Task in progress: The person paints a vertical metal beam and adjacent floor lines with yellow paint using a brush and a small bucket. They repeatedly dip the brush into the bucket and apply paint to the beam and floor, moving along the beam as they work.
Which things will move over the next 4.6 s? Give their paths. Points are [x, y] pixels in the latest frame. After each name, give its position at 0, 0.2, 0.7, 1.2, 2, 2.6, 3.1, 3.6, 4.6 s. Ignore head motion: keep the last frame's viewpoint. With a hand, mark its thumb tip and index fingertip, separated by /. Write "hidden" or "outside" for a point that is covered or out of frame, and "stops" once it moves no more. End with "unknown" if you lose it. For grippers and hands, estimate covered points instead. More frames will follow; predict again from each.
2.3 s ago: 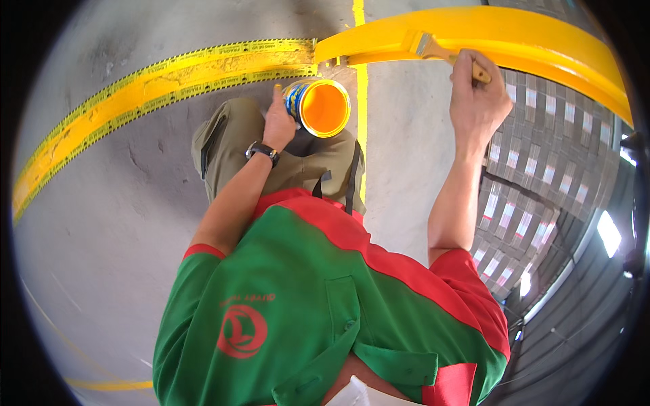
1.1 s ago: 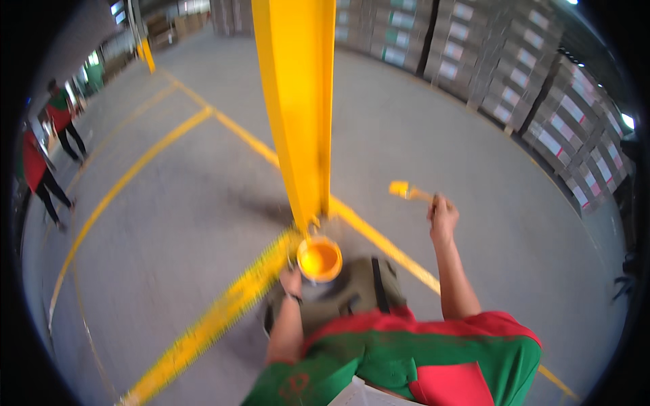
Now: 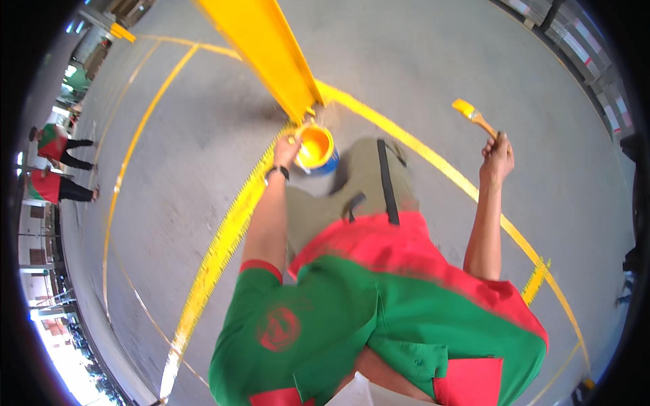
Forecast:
blue can of yellow paint: [316, 150] [315, 151] [312, 154] [256, 193] [276, 232] [350, 49] [396, 10] outside outside
wooden-handled paintbrush: [479, 121] [457, 102] [337, 77] hidden hidden hidden outside outside [150, 14]
left hand: [302, 140]/[295, 138] [309, 143]/[300, 146] [310, 150]/[305, 154] [239, 184]/[234, 194] [221, 221]/[223, 247] [323, 46]/[331, 74] [391, 5]/[407, 15] outside outside
right hand: [503, 134]/[497, 134] [487, 115]/[476, 113] [379, 64]/[369, 70] unknown

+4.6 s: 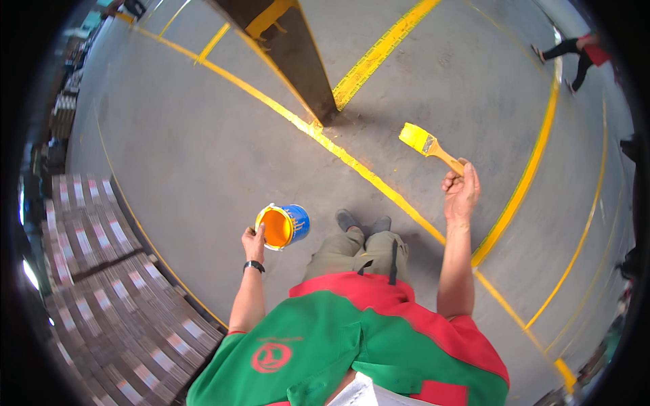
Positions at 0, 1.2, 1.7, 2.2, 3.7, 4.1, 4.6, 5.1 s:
blue can of yellow paint: [282, 225] [291, 205] [295, 211] [303, 210] [304, 205] [298, 199] [250, 166] [263, 149]
wooden-handled paintbrush: [436, 150] [354, 63] [306, 41] [253, 35] [223, 50] [247, 66] [254, 156] [266, 140]
left hand: [263, 223]/[261, 230] [280, 210]/[279, 216] [283, 218]/[284, 224] [287, 224]/[289, 229] [290, 216]/[293, 224] [287, 207]/[289, 213] [233, 167]/[244, 168] [235, 146]/[253, 146]
right hand: [470, 164]/[459, 160] [387, 73]/[378, 69] [336, 45]/[329, 45] [286, 25]/[278, 31] [252, 40]/[247, 43] [268, 63]/[267, 64] [255, 154]/[258, 148] [269, 138]/[272, 136]

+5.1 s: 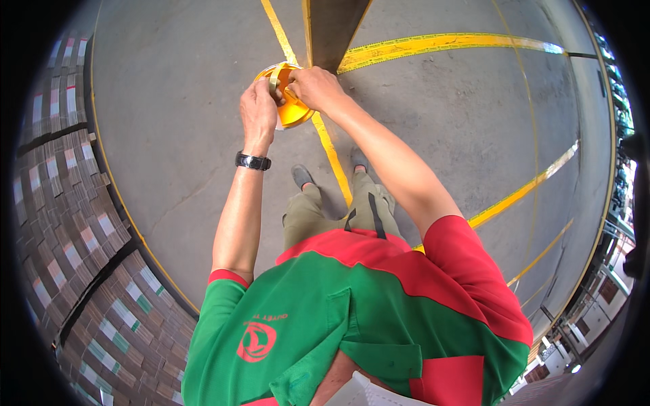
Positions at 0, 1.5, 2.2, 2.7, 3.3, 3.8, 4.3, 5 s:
blue can of yellow paint: [286, 96] [295, 73] [268, 115] [271, 115] [259, 126] [255, 132] [263, 122] [266, 112]
wooden-handled paintbrush: [288, 85] [346, 15] outside [351, 1] [337, 20] [336, 27] [297, 35] [311, 47]
left hand: [261, 79]/[277, 88] [248, 57]/[264, 68] [236, 111]/[247, 119] [239, 115]/[250, 123] [237, 126]/[246, 132] [235, 129]/[243, 136] [241, 118]/[248, 123] [243, 99]/[248, 106]
right hand: [293, 87]/[296, 84] [373, 36]/[366, 32] [376, 14]/[368, 11] [376, 21]/[370, 18] [357, 35]/[352, 33] [357, 37]/[353, 35] [318, 48]/[309, 46] [320, 44]/[311, 40]

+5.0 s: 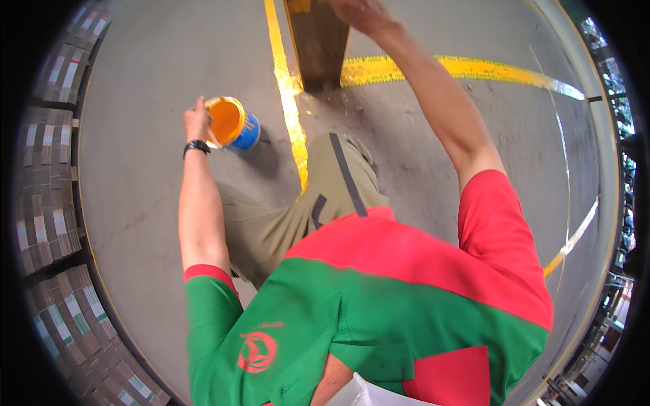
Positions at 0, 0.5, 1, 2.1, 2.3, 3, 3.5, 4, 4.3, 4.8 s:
blue can of yellow paint: [231, 124] [236, 119] [249, 122] [253, 112] [256, 112] [249, 110] stops
wooden-handled paintbrush: outside [317, 14] outside hidden hidden hidden hidden outside [294, 12] [250, 105]
left hand: [201, 96]/[207, 110] [207, 101]/[210, 111] [224, 107]/[224, 117] [237, 96]/[235, 101] [241, 95]/[238, 98] [232, 90]/[231, 95] [233, 94]/[232, 96] [220, 100]/[219, 104] [222, 105]/[223, 111] [236, 97]/[240, 100]
right hand: outside [337, 40]/[321, 20] outside unknown

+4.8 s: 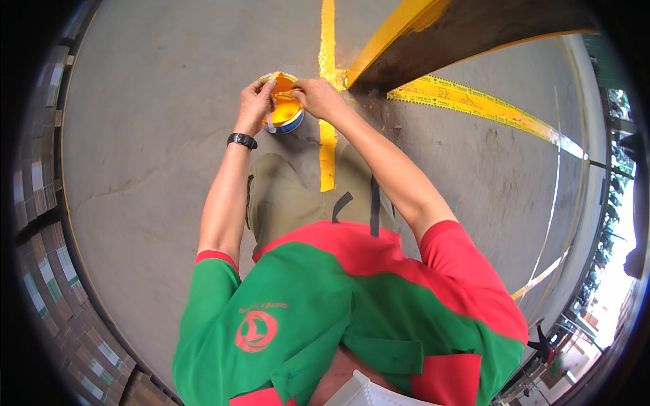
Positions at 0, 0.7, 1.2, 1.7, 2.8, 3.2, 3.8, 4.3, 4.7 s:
blue can of yellow paint: [281, 103] [306, 92] [388, 80] [383, 100] [261, 113] [256, 113] stops
wooden-handled paintbrush: [289, 94] [335, 78] [420, 78] [418, 55] [481, 15] [540, 6] outside [495, 33] hidden
left hand: [274, 79]/[277, 82] [299, 59]/[302, 62] outside/[377, 0] [403, 7]/[396, 16] [245, 88]/[243, 92] [236, 93]/[232, 92] stops
right hand: [294, 93]/[296, 88] [349, 81]/[348, 74] [440, 107]/[441, 86] [462, 84]/[449, 76] [496, 44]/[490, 22] [532, 37]/[550, 26] [561, 23]/[555, 10] [510, 51]/[502, 38] unknown

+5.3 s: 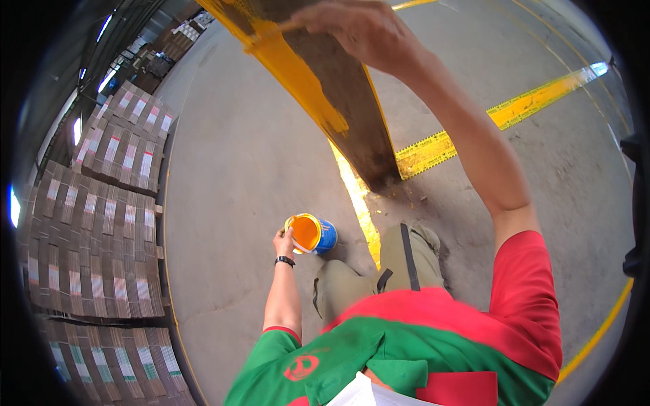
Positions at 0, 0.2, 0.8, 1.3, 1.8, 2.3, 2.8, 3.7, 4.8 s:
wooden-handled paintbrush: [280, 29] [270, 17] outside [284, 27] outside [236, 3] outside outside outside
right hand: [327, 27]/[305, 16] outside outside [302, 18]/[299, 17] outside [281, 6]/outside outside outside outside

